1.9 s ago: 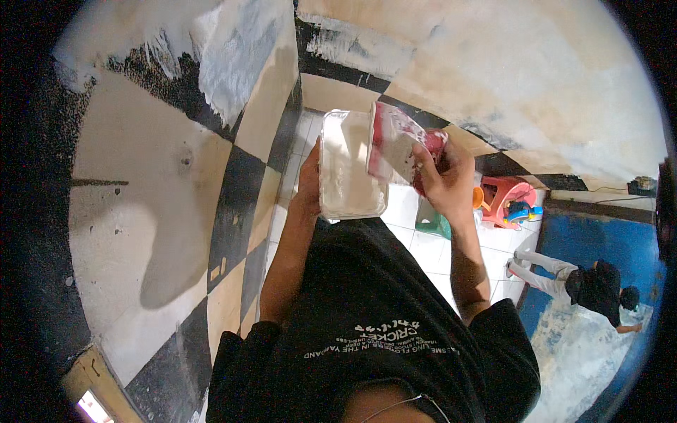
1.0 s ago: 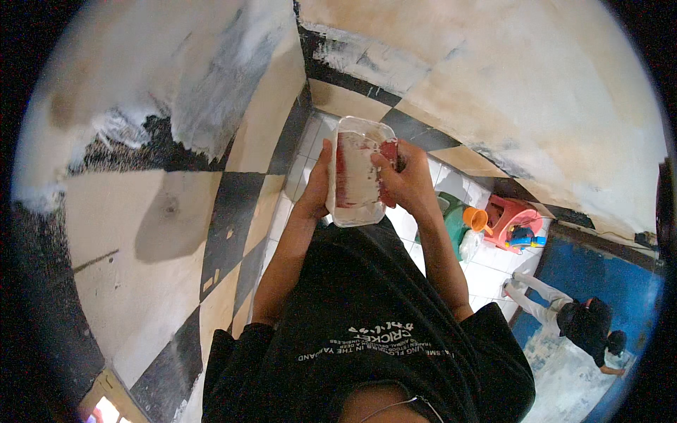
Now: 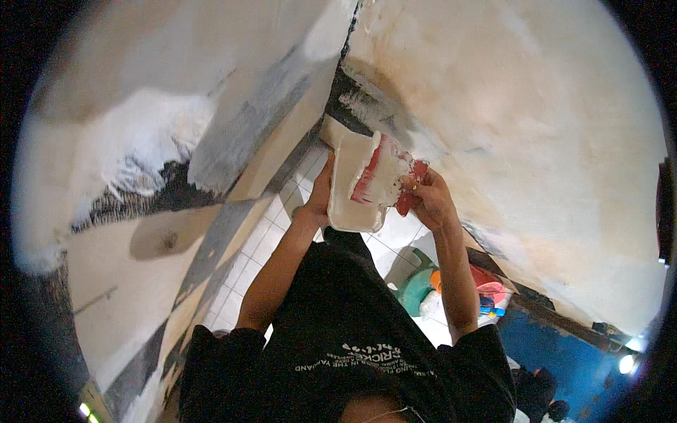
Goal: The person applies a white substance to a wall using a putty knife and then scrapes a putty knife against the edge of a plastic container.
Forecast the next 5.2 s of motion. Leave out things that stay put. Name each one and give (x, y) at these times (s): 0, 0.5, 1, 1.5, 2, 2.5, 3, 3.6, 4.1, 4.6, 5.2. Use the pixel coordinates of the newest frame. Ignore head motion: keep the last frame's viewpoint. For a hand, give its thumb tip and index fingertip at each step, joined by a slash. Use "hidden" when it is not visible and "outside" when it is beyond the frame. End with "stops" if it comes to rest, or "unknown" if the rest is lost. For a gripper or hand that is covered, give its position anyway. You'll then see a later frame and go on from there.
rectangular plastic container of white putty: (353, 185) (355, 174) (362, 184) (375, 195) (374, 200) hidden hidden hidden hidden hidden hidden
red putty knife: (387, 174) (386, 178) (385, 193) (381, 202) (376, 202) (381, 185) (354, 105) (374, 104) (366, 103) (360, 88) (348, 91)
left hand: (328, 152)/(365, 153) (327, 143)/(364, 144) (338, 154)/(374, 154) (348, 166)/(375, 164) (350, 166)/(381, 164) unknown
right hand: (407, 171)/(405, 175) (410, 186)/(399, 175) (406, 195)/(416, 174) (416, 216)/(400, 199) (401, 222)/(387, 206) (396, 210)/(399, 190) (363, 117)/(364, 106) (376, 117)/(380, 116) (370, 110)/(372, 110) (364, 96)/(365, 94) (356, 105)/(356, 104)

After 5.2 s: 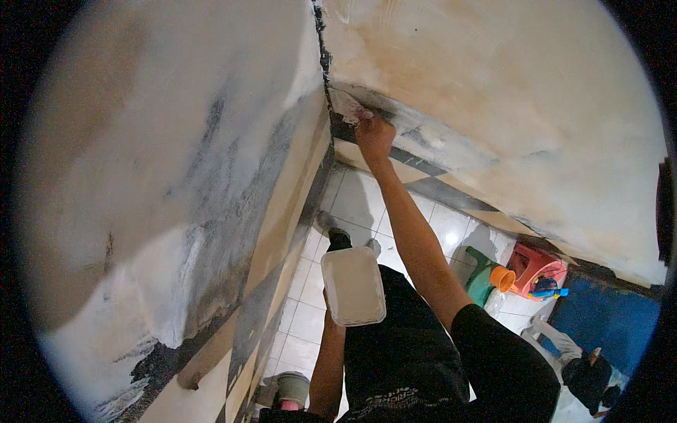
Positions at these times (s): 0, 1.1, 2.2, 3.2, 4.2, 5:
rectangular plastic container of white putty: hidden (347, 287) (347, 281) (357, 292) (356, 294) (334, 297)
red putty knife: (351, 109) (473, 178) (441, 156) (440, 196) (421, 189) (463, 160)
right hand: (366, 123)/(366, 122) (475, 190)/(475, 190) (442, 157)/(441, 154) (440, 206)/(432, 201) (420, 193)/(417, 192) (457, 169)/(457, 168)

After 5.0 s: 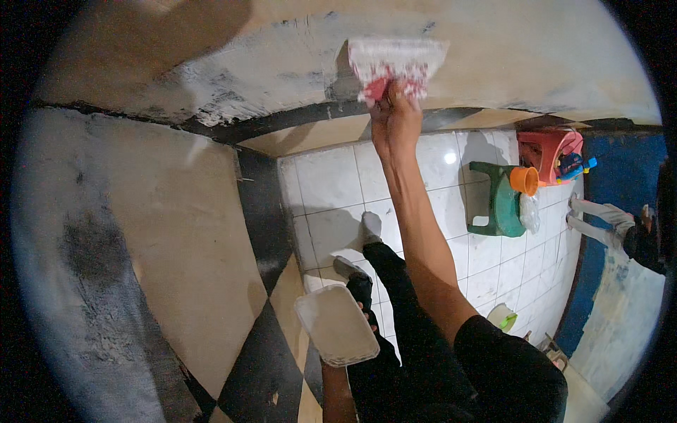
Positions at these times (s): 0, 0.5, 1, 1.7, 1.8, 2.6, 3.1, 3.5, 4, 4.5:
rectangular plastic container of white putty: (336, 325) (339, 323) (333, 326) (326, 339) (326, 338) (329, 340) (334, 350) (339, 348) (336, 348) (332, 351)
red putty knife: (395, 69) (421, 74) (370, 97) (296, 54) (300, 62) (268, 128) (222, 104) (229, 117) (240, 123) (273, 118)
left hand: (313, 319)/(350, 303) (318, 318)/(347, 300) (310, 323)/(340, 303) (305, 337)/(330, 317) (304, 336)/(330, 317) (302, 334)/(330, 317) (307, 342)/(332, 324) (312, 340)/(335, 324) (309, 338)/(335, 322) (305, 342)/(332, 328)
right hand: (394, 84)/(393, 83) (429, 92)/(417, 84) (377, 116)/(375, 105) (304, 74)/(304, 72) (303, 77)/(304, 76) (268, 134)/(269, 136) (221, 115)/(224, 119) (235, 138)/(237, 134) (248, 136)/(249, 130) (275, 135)/(277, 128)

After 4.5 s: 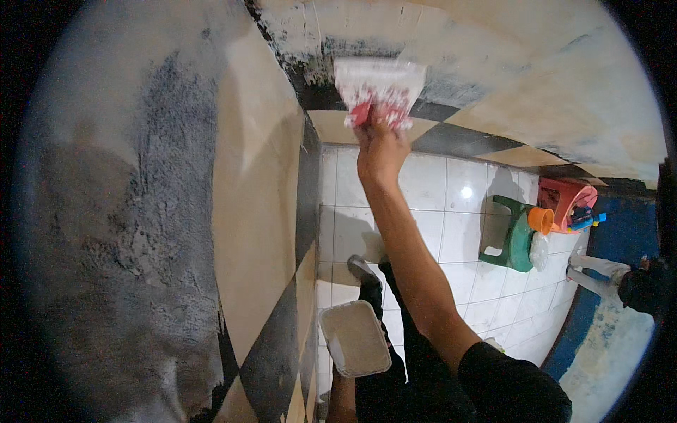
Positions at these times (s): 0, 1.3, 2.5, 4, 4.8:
rectangular plastic container of white putty: (354, 338) hidden (359, 334) (368, 328) (361, 333)
red putty knife: (379, 91) (369, 44) (459, 123) (454, 131) (464, 131)
right hand: (378, 105)/(376, 102) (373, 62)/(368, 64) (461, 134)/(458, 127) (461, 134)/(459, 131) (472, 142)/(464, 138)

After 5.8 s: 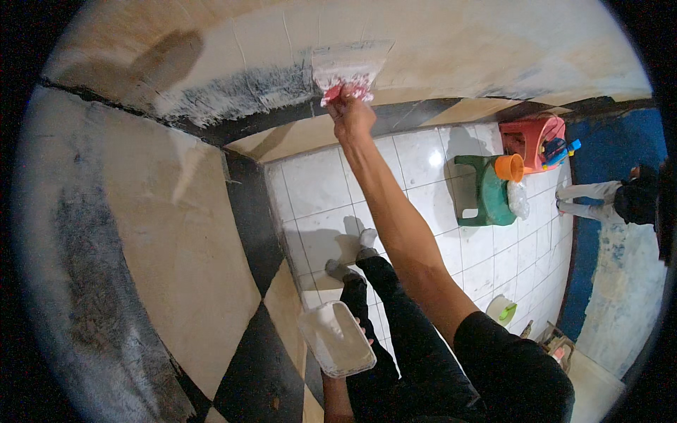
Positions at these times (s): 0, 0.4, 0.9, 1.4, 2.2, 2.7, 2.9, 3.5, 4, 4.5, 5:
rectangular plastic container of white putty: (336, 338) (332, 343) (334, 336) (335, 340) (328, 344) (327, 344) (330, 343) (331, 344) (332, 345) (326, 352) (327, 350)
red putty knife: (348, 72) (376, 103) (361, 121) (317, 77) (294, 115) (332, 83) (332, 106) (361, 63) (280, 109) (266, 130) (251, 110)
left hand: (317, 333)/(346, 317) (315, 338)/(340, 322) (316, 333)/(343, 315) (314, 334)/(343, 317) (304, 339)/(332, 320) (299, 345)/(329, 323) (305, 340)/(333, 323) (306, 343)/(337, 321) (308, 342)/(338, 322) (296, 349)/(327, 326) (296, 350)/(329, 325)
right hand: (351, 90)/(350, 91) (382, 119)/(377, 110) (366, 129)/(362, 128) (320, 90)/(319, 86) (297, 124)/(297, 122) (334, 99)/(332, 95) (327, 117)/(326, 117) (359, 76)/(357, 71) (289, 128)/(288, 119) (268, 139)/(268, 135) (250, 124)/(251, 120)

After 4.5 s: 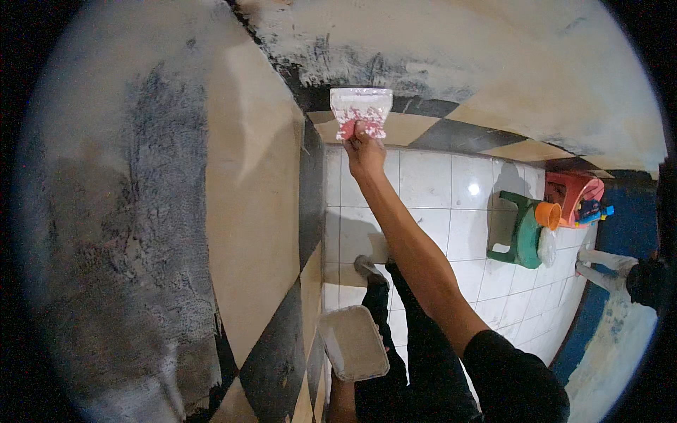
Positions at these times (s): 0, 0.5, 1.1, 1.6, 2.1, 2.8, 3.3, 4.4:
rectangular plastic container of white putty: (353, 343) (356, 341) (355, 343) (354, 347) (356, 349) (358, 347) (363, 345) (374, 336)
red putty knife: (361, 112) (354, 88) (367, 98) (333, 31) (393, 92) (422, 57) (425, 126) (459, 104)
left hand: (323, 334)/(362, 316) (324, 335)/(365, 316) (326, 333)/(363, 318) (325, 337)/(362, 321) (331, 339)/(364, 325) (332, 341)/(367, 323) (338, 338)/(374, 322) (356, 325)/(386, 313)
right hand: (361, 120)/(361, 117) (349, 101)/(351, 97) (360, 109)/(360, 107) (335, 54)/(339, 49) (392, 107)/(392, 101) (415, 79)/(414, 73) (421, 138)/(422, 132) (461, 113)/(458, 106)

